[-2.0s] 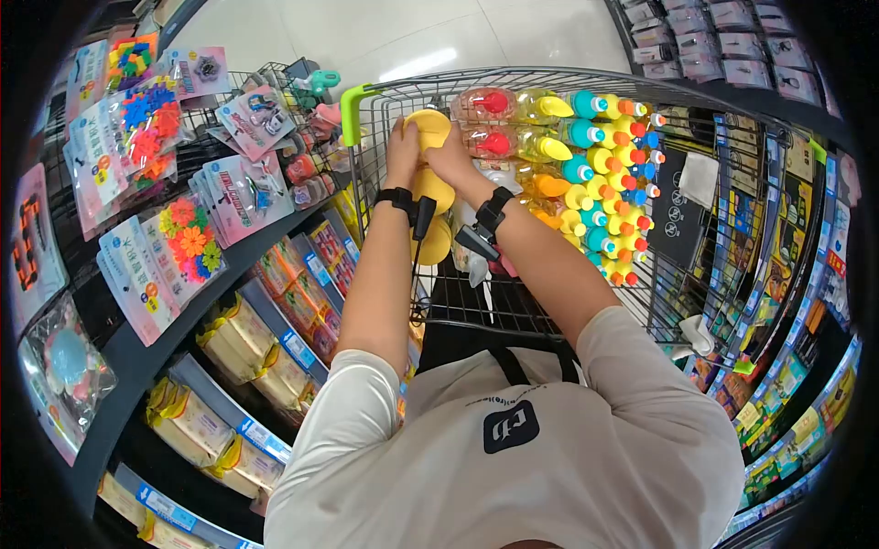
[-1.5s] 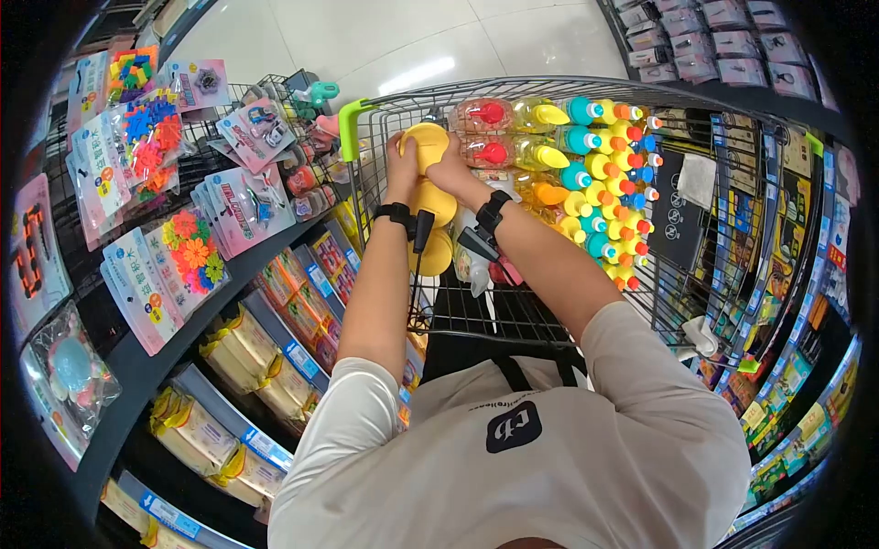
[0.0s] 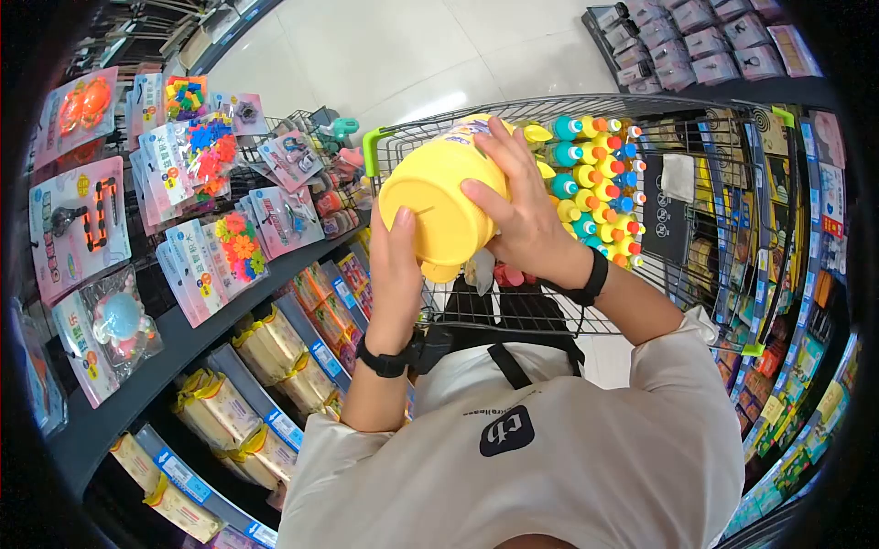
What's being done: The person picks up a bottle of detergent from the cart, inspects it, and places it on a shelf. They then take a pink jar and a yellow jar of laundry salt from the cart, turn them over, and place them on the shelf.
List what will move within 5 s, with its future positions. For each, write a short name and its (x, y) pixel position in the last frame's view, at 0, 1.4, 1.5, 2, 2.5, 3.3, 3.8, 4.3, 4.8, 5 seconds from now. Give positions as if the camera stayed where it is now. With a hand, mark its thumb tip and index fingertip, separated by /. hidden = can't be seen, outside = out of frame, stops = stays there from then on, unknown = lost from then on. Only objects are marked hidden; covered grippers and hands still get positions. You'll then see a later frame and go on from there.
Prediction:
yellow laundry salt jar: (446, 192) (519, 279) (548, 321) (744, 445) (730, 528) outside outside outside outside outside
left hand: (396, 205)/(407, 184) (423, 252)/(460, 201) (455, 281)/(512, 235) (678, 418)/(677, 322) (693, 486)/(710, 402) outside/(554, 482) (501, 463)/(507, 417) outside/(524, 506) outside outside
right hand: (468, 217)/(454, 182) (574, 228)/(533, 177) (606, 246)/(549, 193) (744, 373)/(722, 296) (746, 491)/(768, 421) (667, 477)/(671, 381) (644, 536)/(586, 523) (642, 530)/(591, 487) outside/(654, 539) outside/(679, 540)

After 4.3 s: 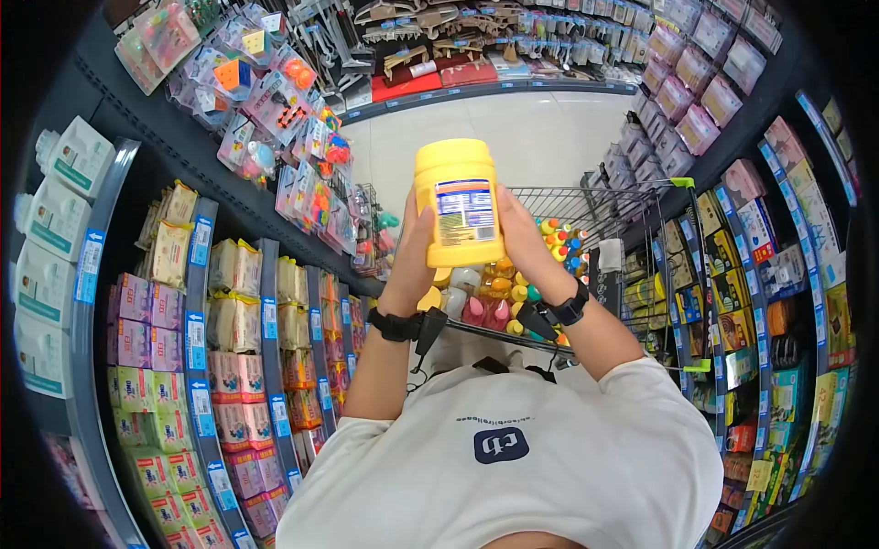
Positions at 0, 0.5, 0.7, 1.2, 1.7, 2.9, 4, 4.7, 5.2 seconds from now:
yellow laundry salt jar: (459, 202) (475, 198) (496, 207) (473, 223) (477, 239) (458, 246) (462, 219) (462, 207) (428, 225)
left hand: (436, 214)/(444, 192) (457, 215)/(418, 166) (459, 252)/(422, 167) (476, 282)/(426, 189) (464, 288)/(443, 195) (416, 304)/(417, 188) (417, 207)/(466, 202) (442, 219)/(456, 205) (393, 226)/(411, 215)
right hand: (497, 188)/(472, 186) (461, 231)/(496, 171) (494, 261)/(515, 176) (479, 265)/(512, 170) (490, 300)/(493, 172) (450, 294)/(473, 178) (486, 183)/(468, 219) (504, 196)/(467, 200) (464, 201)/(443, 200)

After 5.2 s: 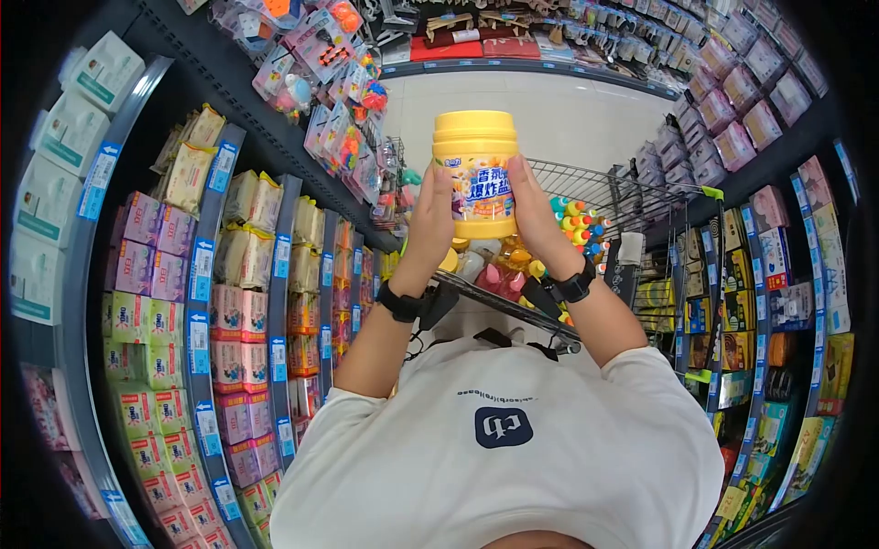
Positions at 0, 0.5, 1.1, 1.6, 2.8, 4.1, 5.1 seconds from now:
yellow laundry salt jar: (475, 174) (392, 218) (294, 458) outside hidden hidden hidden
left hand: (441, 168)/(458, 162) (357, 244)/(353, 219) (326, 515)/(275, 507) outside unknown
right hand: (518, 156)/(492, 153) (422, 182)/(390, 175) (292, 484)/(256, 461) outside unknown

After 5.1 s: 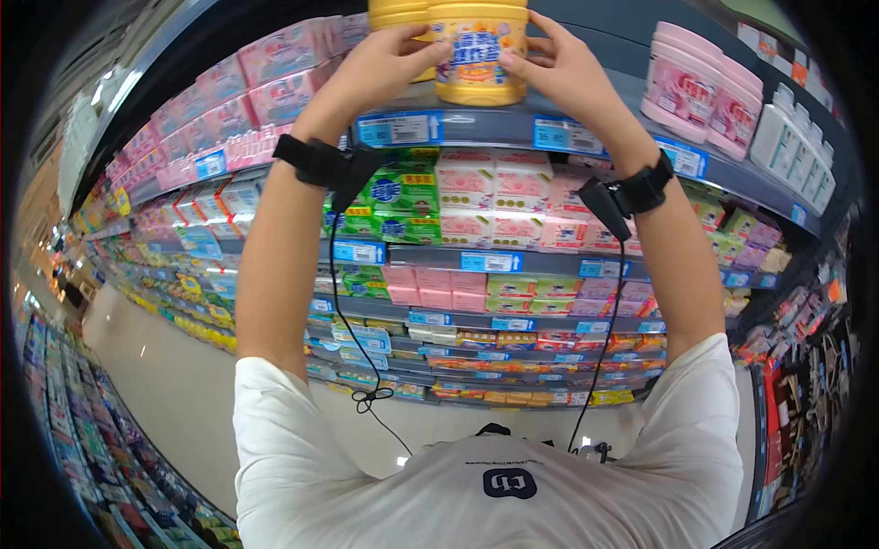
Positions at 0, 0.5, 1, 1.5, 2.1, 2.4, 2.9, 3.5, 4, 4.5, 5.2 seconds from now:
yellow laundry salt jar: (478, 49) (415, 46) (401, 47) (399, 49) (376, 50) (376, 50) (376, 50) (376, 50) hidden hidden hidden
left hand: (443, 51)/(428, 36) (392, 53)/(383, 48) (363, 61)/(360, 50) (365, 74)/(364, 59) (415, 371)/(416, 372) (438, 409)/(436, 411) (433, 444)/(432, 443) (493, 425)/(489, 429) (602, 429)/(596, 429) (706, 437)/(702, 438) (676, 442)/(667, 443)
right hand: (500, 61)/(519, 13) (426, 61)/(442, 15) (399, 63)/(427, 22) (412, 61)/(434, 8) (552, 362)/(546, 355) (583, 418)/(582, 414) (586, 504)/(587, 506) outside outside (702, 487)/(699, 486) (690, 446)/(681, 452)

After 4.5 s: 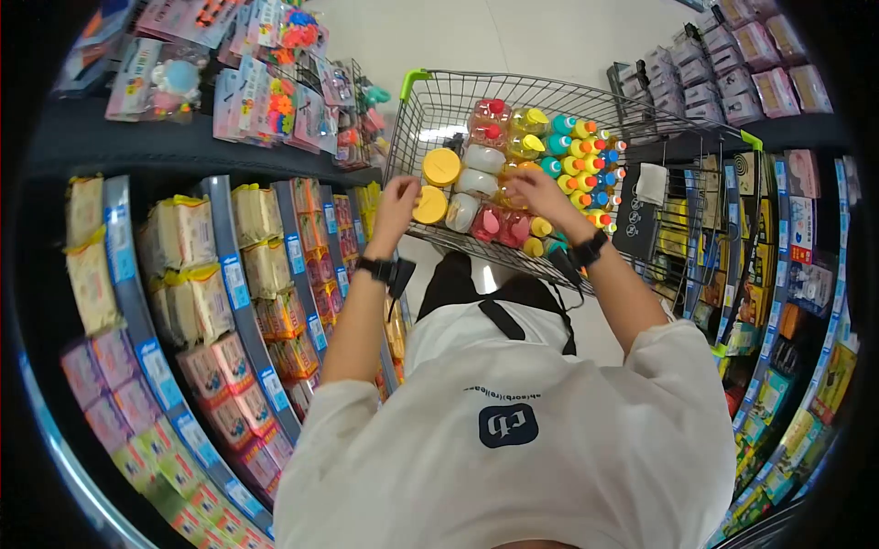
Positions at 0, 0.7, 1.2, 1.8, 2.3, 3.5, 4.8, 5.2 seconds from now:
yellow laundry salt jar: (441, 167) (442, 167) (448, 169) (438, 128) (454, 113) (462, 120) (507, 105) (567, 174)
left hand: (415, 183)/(417, 181) (426, 164)/(427, 170) (426, 148)/(423, 166) (405, 126)/(427, 131) (409, 106)/(431, 114) (408, 113)/(439, 116) (451, 110)/(489, 106) (511, 189)/(554, 161)
right hand: (510, 183)/(507, 178) (434, 145)/(443, 153) (438, 143)/(436, 156) (435, 139)/(440, 107) (460, 132)/(451, 76) (486, 112)/(464, 108) (569, 96)/(517, 100) (628, 159)/(566, 161)

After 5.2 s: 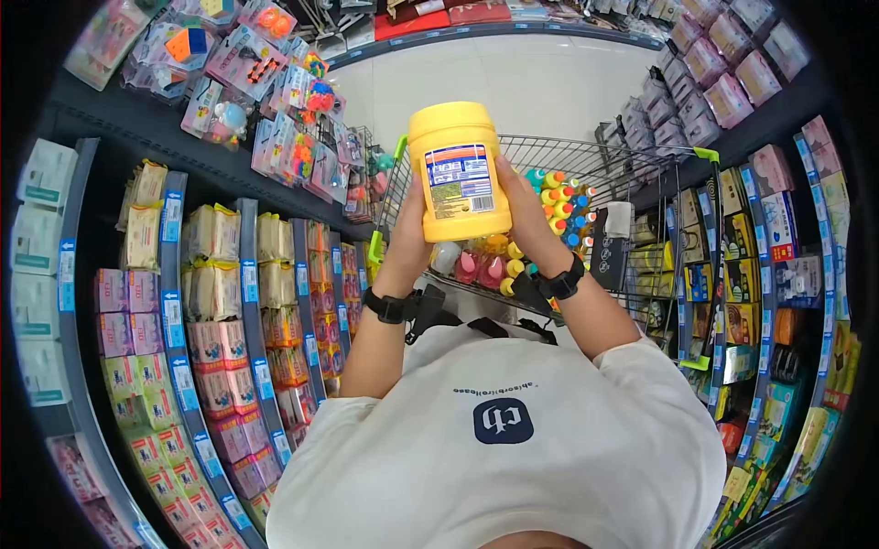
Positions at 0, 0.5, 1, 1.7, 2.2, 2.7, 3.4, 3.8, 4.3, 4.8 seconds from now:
yellow laundry salt jar: (459, 172) (412, 166) (418, 167) (417, 184) (427, 188) (421, 198) (352, 217) (303, 360) (292, 547) hidden
left hand: (417, 181)/(453, 166) (381, 172)/(381, 149) (391, 199)/(404, 170) (362, 188)/(396, 166) (367, 201)/(389, 163) (384, 207)/(409, 190) (354, 254)/(326, 223) (326, 378)/(296, 379) outside unknown
right hand: (503, 155)/(470, 171) (410, 192)/(437, 147) (457, 168)/(429, 160) (469, 157)/(424, 157) (482, 153)/(428, 158) (459, 165)/(426, 176) (385, 208)/(375, 190) (327, 381)/(300, 331) outside/(274, 526) unknown

